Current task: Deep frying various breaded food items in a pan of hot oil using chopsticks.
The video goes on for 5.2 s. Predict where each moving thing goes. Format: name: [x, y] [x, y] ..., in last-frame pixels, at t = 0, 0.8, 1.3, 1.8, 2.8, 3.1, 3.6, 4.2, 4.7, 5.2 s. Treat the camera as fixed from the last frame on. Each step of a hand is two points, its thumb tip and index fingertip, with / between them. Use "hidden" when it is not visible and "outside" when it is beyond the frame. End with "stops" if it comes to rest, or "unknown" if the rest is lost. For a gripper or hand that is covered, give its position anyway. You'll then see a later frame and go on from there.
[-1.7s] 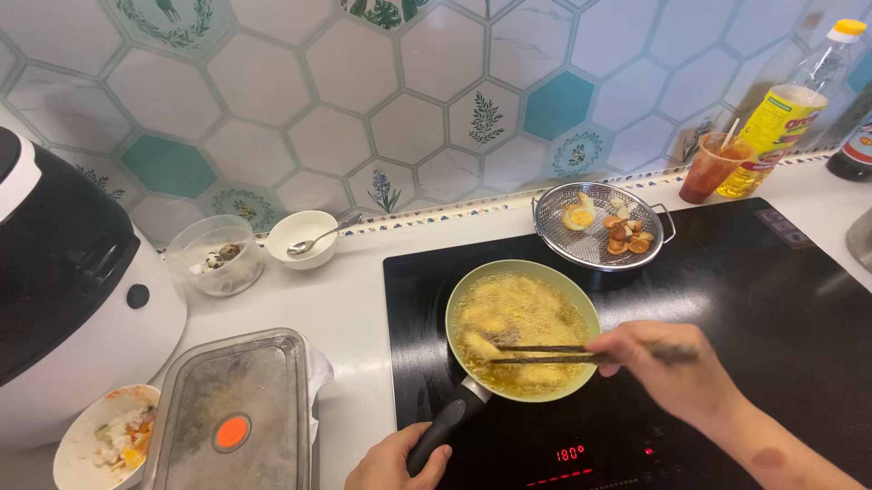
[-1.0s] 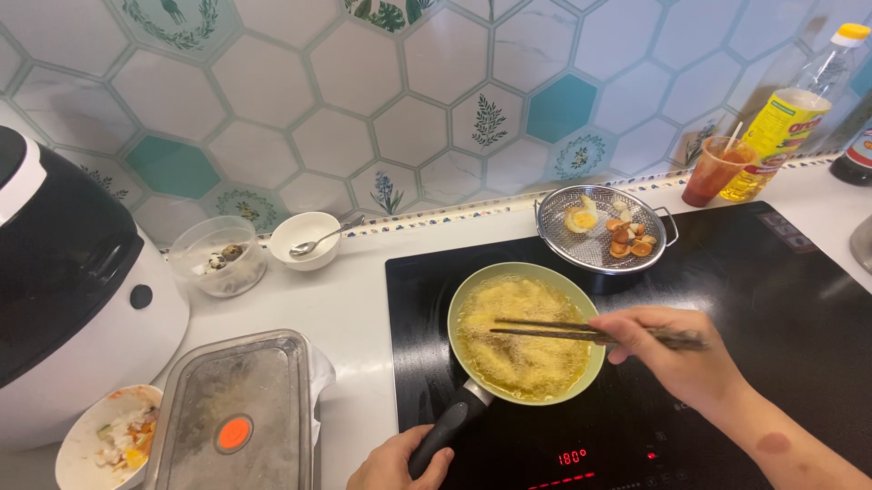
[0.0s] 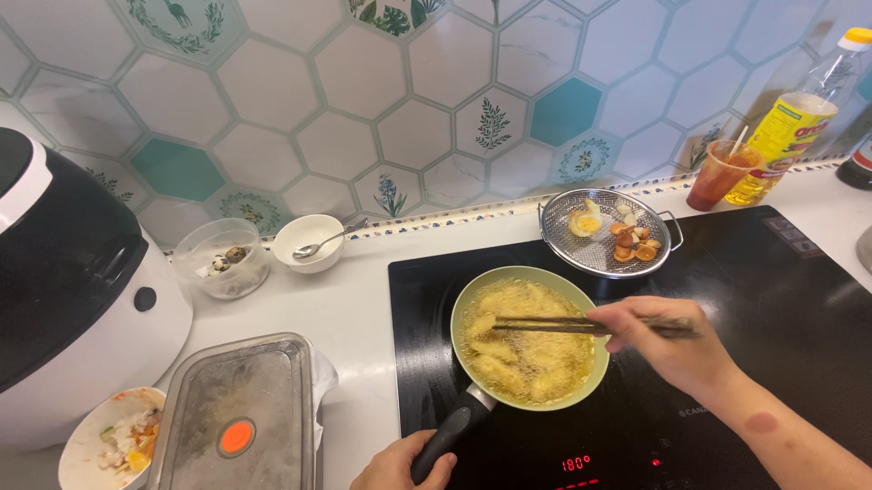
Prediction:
dark chopsticks: [594, 325] [564, 311] [584, 313] [604, 315] [608, 316] [610, 317] [610, 301] [600, 299] [603, 279] [611, 290]
right hand: [610, 321]/[593, 315] [567, 301]/[558, 304] [599, 286]/[582, 301] [619, 300]/[601, 305] [633, 295]/[610, 305] [612, 323]/[602, 308] [642, 267]/[619, 291] [601, 307]/[589, 293] [627, 244]/[610, 265] [628, 271]/[612, 281]

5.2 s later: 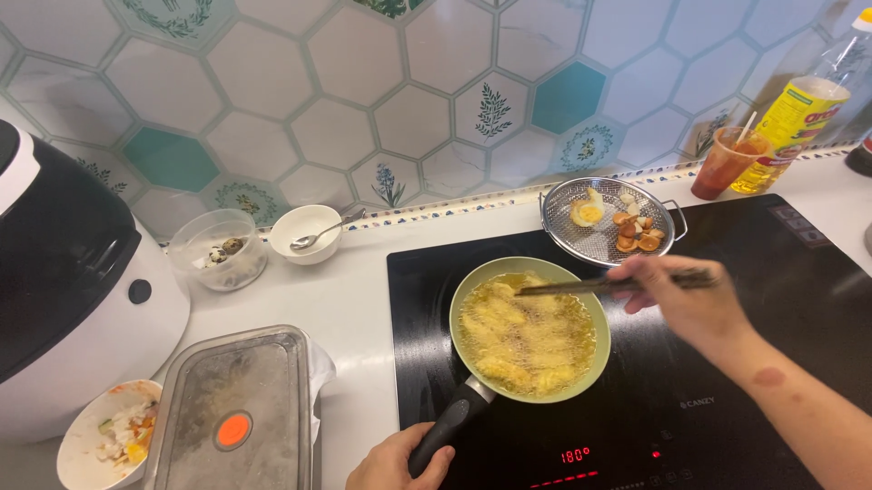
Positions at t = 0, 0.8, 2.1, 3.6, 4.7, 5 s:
dark chopsticks: [616, 284] [640, 293] [664, 320] [653, 339] [690, 319] [670, 347]
breaded food stick: [503, 291] [542, 288] hidden hidden hidden hidden
right hand: [634, 265]/[617, 274] [665, 269]/[649, 283] [661, 320]/[653, 311] [653, 354]/[639, 336] [733, 281]/[701, 307] [682, 350]/[675, 344]

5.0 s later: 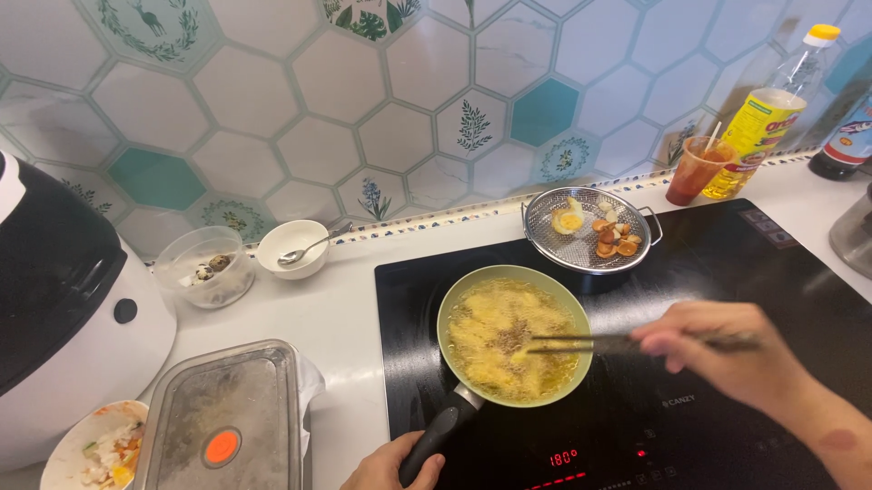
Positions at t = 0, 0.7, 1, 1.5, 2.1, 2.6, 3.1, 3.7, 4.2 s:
dark chopsticks: [640, 343] [615, 345] [641, 317] [631, 356] [637, 374] [616, 366] [569, 331] [576, 312] [568, 296]
right hand: [651, 345]/[644, 340] [611, 368]/[599, 344] [661, 293]/[646, 304] [651, 322]/[635, 339] [646, 360]/[639, 373] [621, 363]/[614, 365] [576, 327]/[568, 322] [584, 290]/[575, 296] [581, 266]/[569, 283]

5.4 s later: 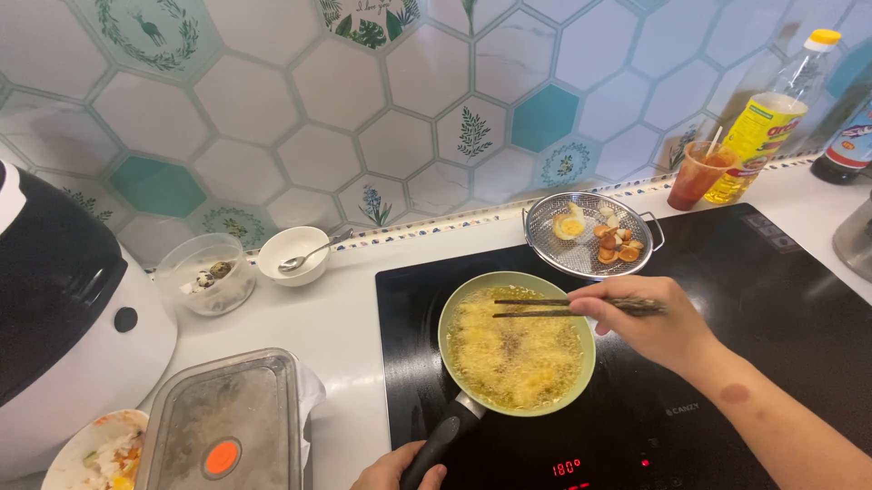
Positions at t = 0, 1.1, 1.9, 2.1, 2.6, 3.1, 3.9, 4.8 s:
dark chopsticks: [579, 308] [598, 288] [625, 292] [644, 298] [635, 313] [611, 334] [666, 313] [603, 345]
right hand: [583, 308]/[572, 297] [608, 277]/[595, 276] [670, 264]/[637, 284] [682, 263]/[650, 287] [642, 305]/[628, 302] [607, 350]/[598, 332] [694, 281]/[677, 297] [583, 348]/[598, 341]

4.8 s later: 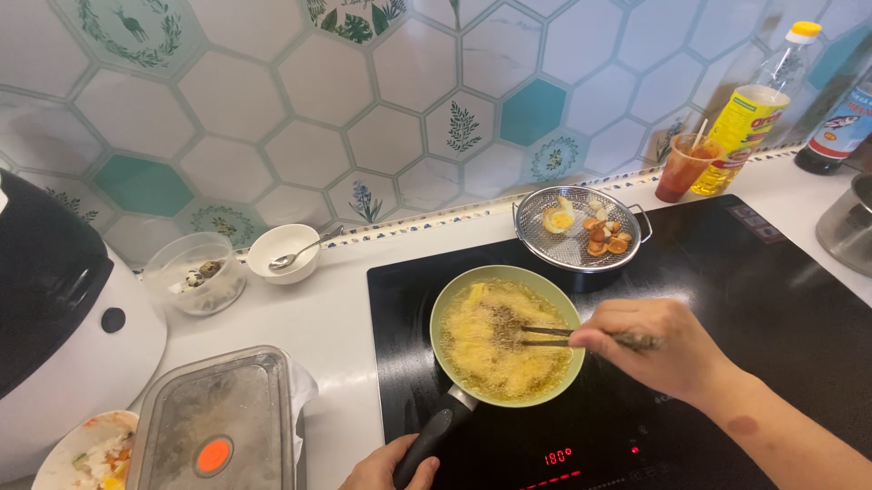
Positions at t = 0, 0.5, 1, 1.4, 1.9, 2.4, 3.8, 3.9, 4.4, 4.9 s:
dark chopsticks: [590, 338] [600, 333] [622, 310] [662, 311] [665, 329] [646, 349] [576, 343] [581, 334] [581, 317] [565, 310]
right hand: [570, 342]/[586, 335] [597, 332]/[592, 321] [674, 270]/[638, 301] [701, 267]/[674, 300] [660, 299]/[657, 314] [642, 345]/[636, 344] [583, 330]/[573, 335] [589, 318]/[578, 320] [591, 291]/[576, 300] [569, 292]/[564, 304]

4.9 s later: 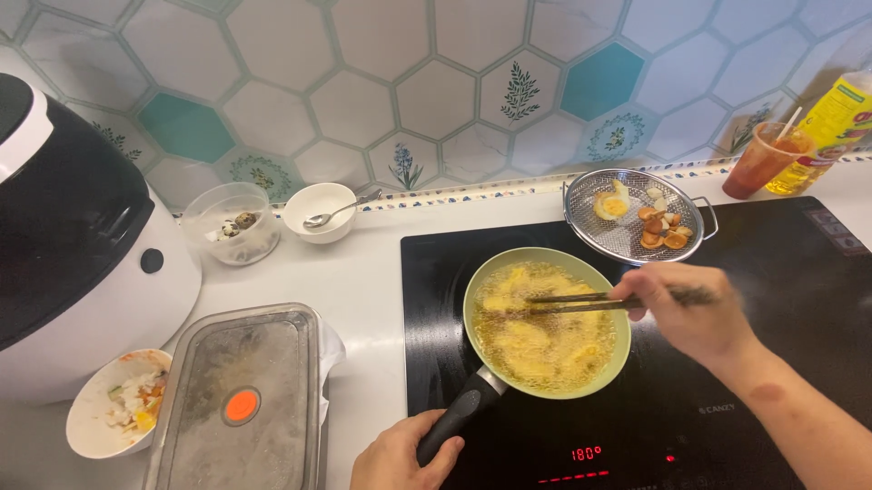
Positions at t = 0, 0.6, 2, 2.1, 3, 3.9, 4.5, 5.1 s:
dark chopsticks: [620, 299] [627, 294] [629, 285] [638, 286] [663, 292] [677, 304] [674, 308] [693, 310]
breaded food stick: hidden hidden [588, 319] [588, 319] [588, 319] [565, 307] [571, 304] [571, 327]
right hand: [628, 280]/[618, 293] [647, 264]/[627, 278] [647, 279]/[631, 272] [643, 290]/[633, 279] [703, 260]/[669, 281] [684, 269]/[672, 289] [678, 279]/[669, 290] [702, 270]/[692, 291]

